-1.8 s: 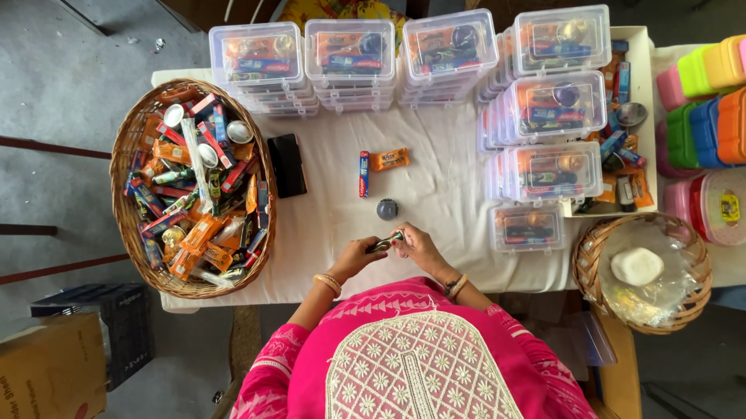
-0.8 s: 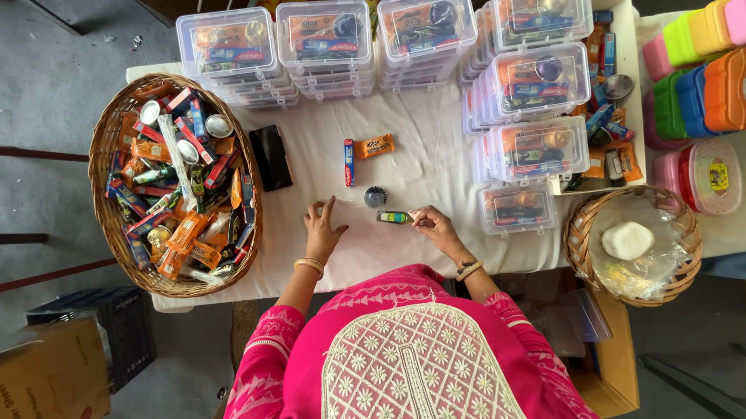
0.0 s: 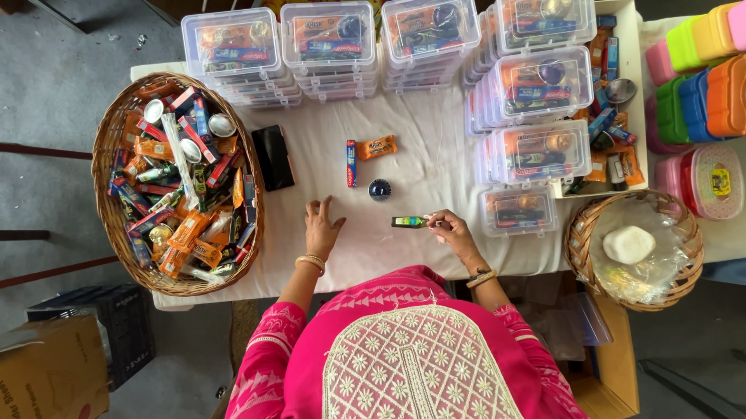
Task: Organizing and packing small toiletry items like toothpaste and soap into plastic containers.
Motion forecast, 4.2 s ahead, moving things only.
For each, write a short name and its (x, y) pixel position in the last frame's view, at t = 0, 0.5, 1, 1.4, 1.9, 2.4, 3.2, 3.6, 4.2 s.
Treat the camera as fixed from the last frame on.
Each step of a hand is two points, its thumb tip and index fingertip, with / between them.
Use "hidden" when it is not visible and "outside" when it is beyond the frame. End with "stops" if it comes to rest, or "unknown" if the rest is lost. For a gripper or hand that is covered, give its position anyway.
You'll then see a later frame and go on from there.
small dark green bottle: (410, 221) (414, 215) (387, 227) (411, 217) (409, 219) (403, 218) (371, 237) (371, 236) (363, 236)
small clear plastic bag: (364, 221) (363, 225) (366, 230) (369, 232) (374, 215) (371, 242) (367, 240) (365, 238) (356, 232)
small pink cloth: (437, 228) (439, 225) (421, 236) (442, 230) (438, 229) (433, 224) (396, 239) (398, 233) (391, 238)
left hand: (344, 220)/(330, 195) (337, 220)/(336, 219) (355, 225)/(351, 225) (349, 224)/(349, 226) (348, 221)/(350, 225) (350, 226)/(351, 229) (353, 216)/(354, 218) (344, 223)/(340, 208) (352, 256)/(343, 219)
right hand: (430, 229)/(430, 224) (431, 222)/(431, 217) (411, 228)/(408, 221) (439, 217)/(443, 202) (432, 220)/(435, 205) (426, 213)/(427, 202) (399, 225)/(393, 225) (400, 238)/(388, 226) (389, 229)/(391, 226)

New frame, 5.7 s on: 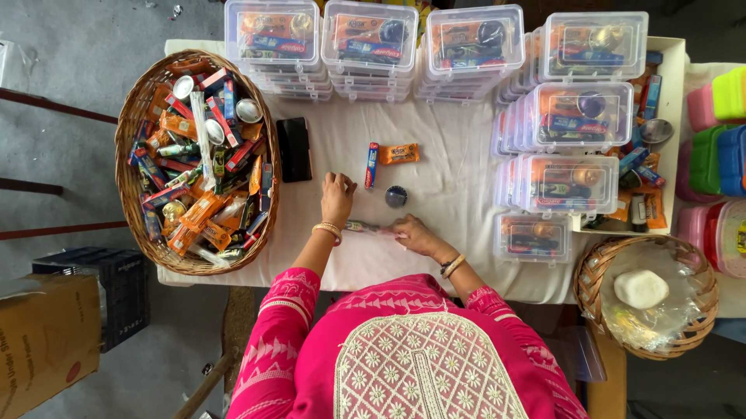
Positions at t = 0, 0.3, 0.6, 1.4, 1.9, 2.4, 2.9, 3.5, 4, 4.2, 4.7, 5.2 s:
small dark green bottle: (359, 227) (359, 227) (359, 227) (359, 227) (359, 227) (357, 215) (360, 212) stops
red and blue toothpaste box: (372, 165) (372, 160) (366, 146) (369, 236) (402, 228) (399, 210) (417, 210) (411, 200) (423, 199) (417, 192) (414, 191) (372, 199)
small clear plastic bag: (371, 221) (371, 221) (371, 221) (371, 221) (358, 200) (366, 200) (366, 197) stops
small pink cloth: (390, 233) (424, 221) (448, 205) (429, 241) (434, 234) (427, 217) (444, 214) (439, 206) (453, 204) (442, 200) (439, 199) (401, 199)
left hand: (356, 185)/(350, 186) (375, 174)/(359, 165) (361, 161)/(351, 154) (361, 242)/(361, 230) (373, 232)/(370, 214) (348, 228)/(345, 198) stops
right hand: (397, 242)/(379, 232) (421, 215)/(417, 205) (451, 202)/(451, 193) (422, 248)/(422, 243) (422, 234)/(420, 227) (416, 216)/(416, 209) (437, 212)/(433, 207) (433, 195)/(430, 193) (447, 189)/(445, 188) (439, 187)/(438, 184) (435, 186)/(437, 186) (393, 198)/(392, 192)

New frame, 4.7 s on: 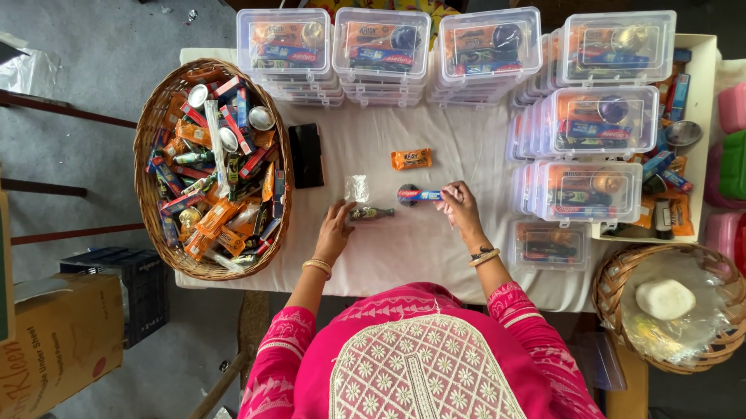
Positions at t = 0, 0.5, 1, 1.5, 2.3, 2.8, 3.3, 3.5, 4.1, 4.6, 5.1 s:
small dark green bottle: (369, 213) (369, 215) (373, 227) (374, 227) (374, 228) (362, 226) (362, 226) (362, 226) (362, 226) (370, 229) (371, 229)
red and blue toothpaste box: (421, 196) (378, 203) (380, 217) (379, 217) (377, 218) (370, 214) (370, 214) (370, 214) (370, 214) (374, 219) (374, 219)
orange soap packet: (411, 159) (411, 159) (411, 159) (411, 159) hidden hidden (405, 231) (403, 226) (410, 225) (417, 208) (375, 203)
small clear plastic bag: (371, 198) (372, 199) (377, 211) (378, 213) (377, 214) (368, 214) (368, 214) (368, 214) (368, 214) (375, 215) (377, 210)
small pink cloth: (446, 204) (407, 204) (407, 215) (420, 204) (421, 169) (404, 229) (423, 221) (431, 232) (424, 243) (435, 225) (402, 212)
left hand: (349, 227)/(354, 201) (351, 229)/(353, 200) (362, 236)/(363, 205) (363, 237)/(362, 206) (362, 239)/(360, 207) (406, 231)/(409, 223) (399, 227)/(403, 226) (393, 224)/(398, 219) (389, 222)/(396, 223) (359, 228)/(352, 201) (361, 228)/(352, 199)
right hand: (443, 191)/(444, 190) (400, 202)/(399, 196) (402, 217)/(398, 211) (415, 198)/(419, 201) (422, 172)/(428, 158) (411, 224)/(407, 214) (424, 220)/(421, 218) (429, 229)/(426, 229) (418, 236)/(414, 229) (428, 217)/(426, 209) (396, 206)/(395, 203)

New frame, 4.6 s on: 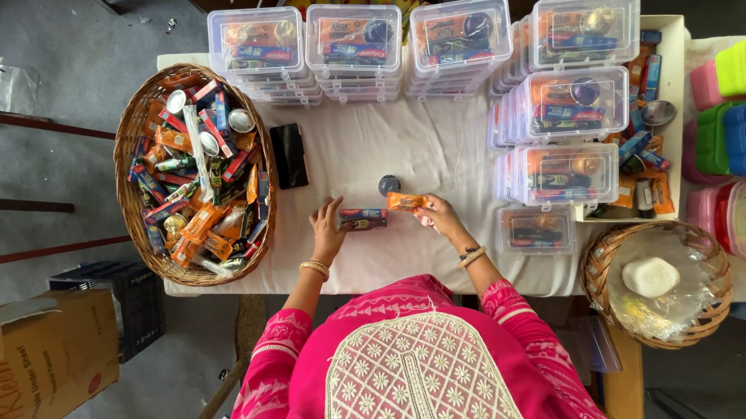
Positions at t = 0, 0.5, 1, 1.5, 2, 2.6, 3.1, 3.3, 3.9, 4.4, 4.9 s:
small dark green bottle: (359, 225) (360, 224) (359, 223) (359, 222) (362, 223) (362, 223) (362, 223) (362, 223) (372, 224) (373, 224) (380, 221)
red and blue toothpaste box: (362, 214) (362, 214) (362, 214) (362, 213) (366, 212) (366, 212) (366, 212) (366, 212) (372, 212) (374, 212) (385, 211)
orange soap packet: (407, 201) (363, 199) (360, 200) (361, 198) stops
small round dark blue jar: (389, 185) (389, 185) (386, 183) (421, 200) (401, 232) (391, 220) (398, 229) (417, 208) (393, 194) (381, 194) (384, 193)
small pink cloth: (425, 216) (392, 206) hidden hidden hidden hidden hidden hidden hidden (401, 200) (406, 197)
left hand: (349, 225)/(341, 198) (352, 224)/(340, 196) (351, 225)/(340, 196) (349, 225)/(339, 195) (395, 228)/(395, 212) (393, 223)/(399, 214) (395, 226)/(397, 221) (373, 223)/(371, 205) (358, 224)/(349, 197) (357, 224)/(352, 197) (367, 224)/(367, 201)
right hand: (418, 209)/(415, 201) (385, 200)/(384, 198) (392, 182)/(379, 170) (411, 205)/(417, 185) (403, 210)/(405, 217) (384, 224)/(390, 199) (400, 238)/(403, 232) (418, 216)/(420, 212) (404, 199)/(399, 198) (395, 197)/(391, 192) (403, 200)/(397, 191)

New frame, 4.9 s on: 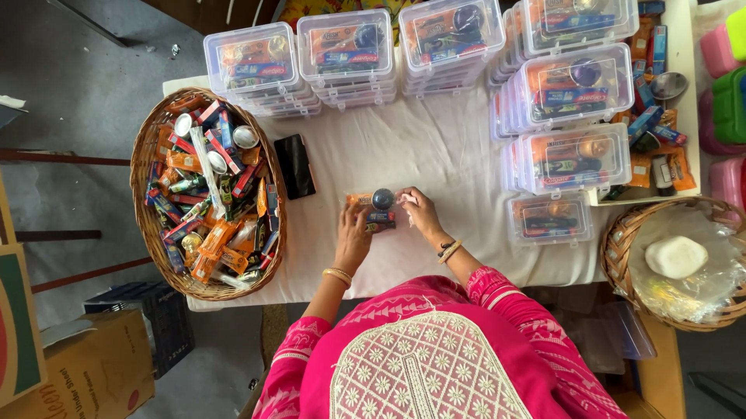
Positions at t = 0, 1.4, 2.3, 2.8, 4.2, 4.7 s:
red and blue toothpaste box: (380, 216) (391, 217) hidden hidden hidden (365, 213)
small round dark blue jar: (382, 199) (383, 193) (393, 196) (398, 199) (390, 198) (390, 198)
small clear plastic bag: (375, 211) (379, 208) (390, 207) (395, 210) (378, 210) (378, 210)
small pink cloth: (407, 201) hidden (501, 248) hidden hidden hidden
left hand: (369, 231)/(367, 209) (382, 231)/(389, 194) (390, 229)/(395, 194) (392, 229)/(399, 190) (390, 220)/(391, 191) (408, 243)/(425, 224)
right hand: (404, 204)/(397, 196) (407, 226)/(403, 204) (500, 263)/(494, 248) (563, 230)/(568, 209) (530, 248)/(528, 232) (494, 279)/(492, 266)

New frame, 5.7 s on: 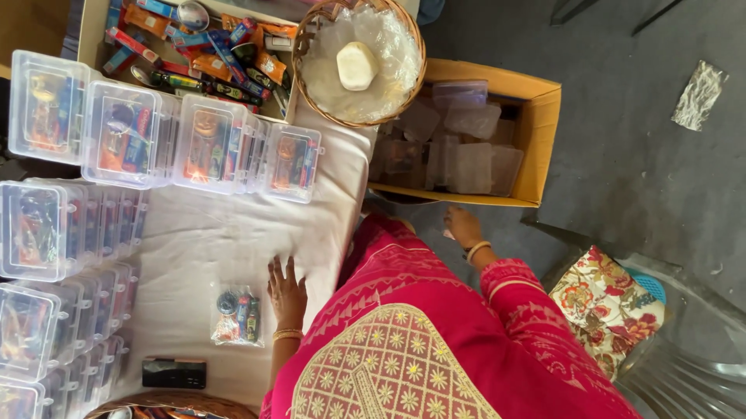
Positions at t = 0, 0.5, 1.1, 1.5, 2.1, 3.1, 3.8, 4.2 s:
small pink cloth: (449, 232) hidden hidden hidden hidden (426, 199) (278, 287) (271, 248)
empty clear plastic hinged box: hidden hidden hidden hidden hidden (394, 226) (264, 271) (264, 256)
left hand: (303, 279)/(290, 256) (312, 289)/(292, 265) (317, 299)/(293, 277) (317, 297)/(292, 278) (320, 296)/(294, 275) (333, 283)/(304, 265) (281, 294)/(256, 296) (298, 283)/(290, 277)
right hand: (445, 218)/(447, 215) (465, 205)/(462, 199) (438, 206)/(441, 208) (449, 207)/(450, 207) (439, 198)/(445, 203) (395, 198)/(407, 198) (289, 307)/(281, 296) (263, 246)/(264, 242)

